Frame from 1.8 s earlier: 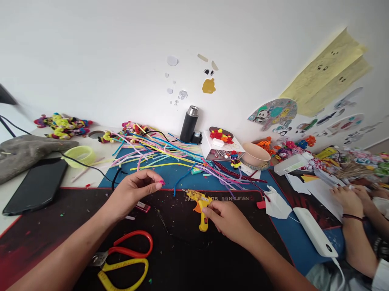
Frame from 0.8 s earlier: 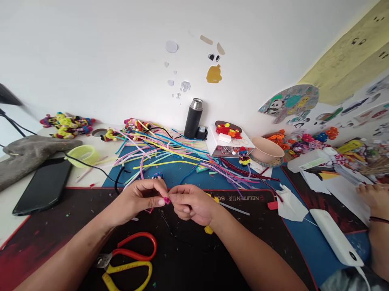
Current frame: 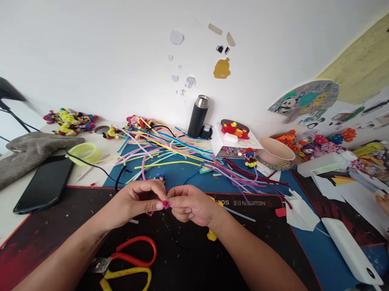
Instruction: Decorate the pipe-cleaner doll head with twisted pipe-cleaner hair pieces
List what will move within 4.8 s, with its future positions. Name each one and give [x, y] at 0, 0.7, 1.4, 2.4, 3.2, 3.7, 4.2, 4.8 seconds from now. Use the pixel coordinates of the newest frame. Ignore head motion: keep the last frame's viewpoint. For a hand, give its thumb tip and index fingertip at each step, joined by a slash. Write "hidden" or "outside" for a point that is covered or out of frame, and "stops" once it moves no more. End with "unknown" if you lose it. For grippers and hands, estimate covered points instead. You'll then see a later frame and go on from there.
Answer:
small pink pipe-cleaner piece: [165, 205] [180, 180] [182, 178] [182, 180] stops
pipe-cleaner doll head with blue hair: [160, 179] [159, 181] [160, 182] [174, 188] stops
left hand: [166, 203]/[165, 204] [165, 183]/[154, 175] [164, 184]/[163, 174] [176, 197]/[174, 181] [174, 197]/[176, 182] stops
right hand: [166, 203]/[169, 202] [181, 180]/[184, 183] [183, 177]/[186, 182] [186, 180]/[186, 183] [185, 182]/[184, 184] [185, 181]/[184, 184] [185, 178]/[184, 180] [183, 180]/[183, 183]

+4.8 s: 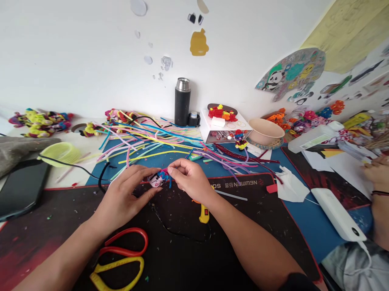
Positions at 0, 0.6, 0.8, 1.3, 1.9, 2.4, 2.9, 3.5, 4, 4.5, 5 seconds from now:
small pink pipe-cleaner piece: [165, 171] [166, 169] [160, 165] [156, 161] [159, 162] [161, 166] [160, 165] [167, 172] stops
pipe-cleaner doll head with blue hair: [159, 179] [159, 179] [154, 174] [151, 172] [156, 174] [155, 177] [154, 176] [160, 180] stops
left hand: [160, 186]/[161, 172] [159, 185]/[160, 172] [158, 181]/[154, 168] [154, 178]/[147, 164] [159, 185]/[152, 167] [158, 185]/[153, 169] [159, 186]/[149, 168] [164, 189]/[156, 172] [164, 191]/[156, 175] stops
right hand: [167, 168]/[169, 171] [165, 166]/[169, 170] [168, 162]/[170, 167] [155, 177]/[157, 174] [158, 180]/[161, 176] [156, 186]/[160, 179] [168, 168]/[169, 168] [167, 169]/[171, 171] stops

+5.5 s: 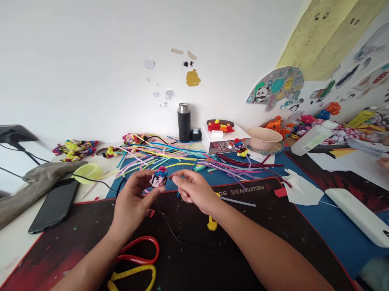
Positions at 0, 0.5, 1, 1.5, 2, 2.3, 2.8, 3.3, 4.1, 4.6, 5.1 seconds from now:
small pink pipe-cleaner piece: [162, 169] [165, 170] [167, 170] [167, 170] [175, 176] [175, 177] [175, 178] [174, 175] [169, 170] [176, 176] [176, 177]
pipe-cleaner doll head with blue hair: [159, 179] [163, 181] [164, 180] [164, 180] [171, 185] [171, 185] [171, 186] [171, 183] [167, 178] [173, 187] [172, 188]
left hand: [164, 185]/[153, 175] [167, 187]/[157, 177] [164, 188]/[158, 177] [166, 185]/[159, 177] [171, 191]/[167, 182] [171, 191]/[166, 182] [173, 191]/[168, 183] [173, 189]/[165, 180] [166, 184]/[160, 176] [171, 191]/[168, 182] [171, 191]/[169, 182]
right hand: [170, 175]/[171, 178] [163, 185]/[166, 185] [166, 183]/[169, 183] [174, 171]/[175, 175] [176, 171]/[177, 174] [174, 173]/[177, 176] [174, 173]/[178, 177] [176, 170]/[178, 174] [177, 171]/[176, 173] stops

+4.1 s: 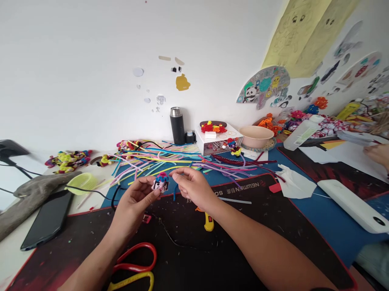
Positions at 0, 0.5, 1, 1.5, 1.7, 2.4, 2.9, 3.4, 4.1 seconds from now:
small pink pipe-cleaner piece: [163, 174] [170, 180] stops
pipe-cleaner doll head with blue hair: [161, 183] [167, 190] stops
left hand: [160, 188]/[154, 181] [165, 195]/[163, 186] stops

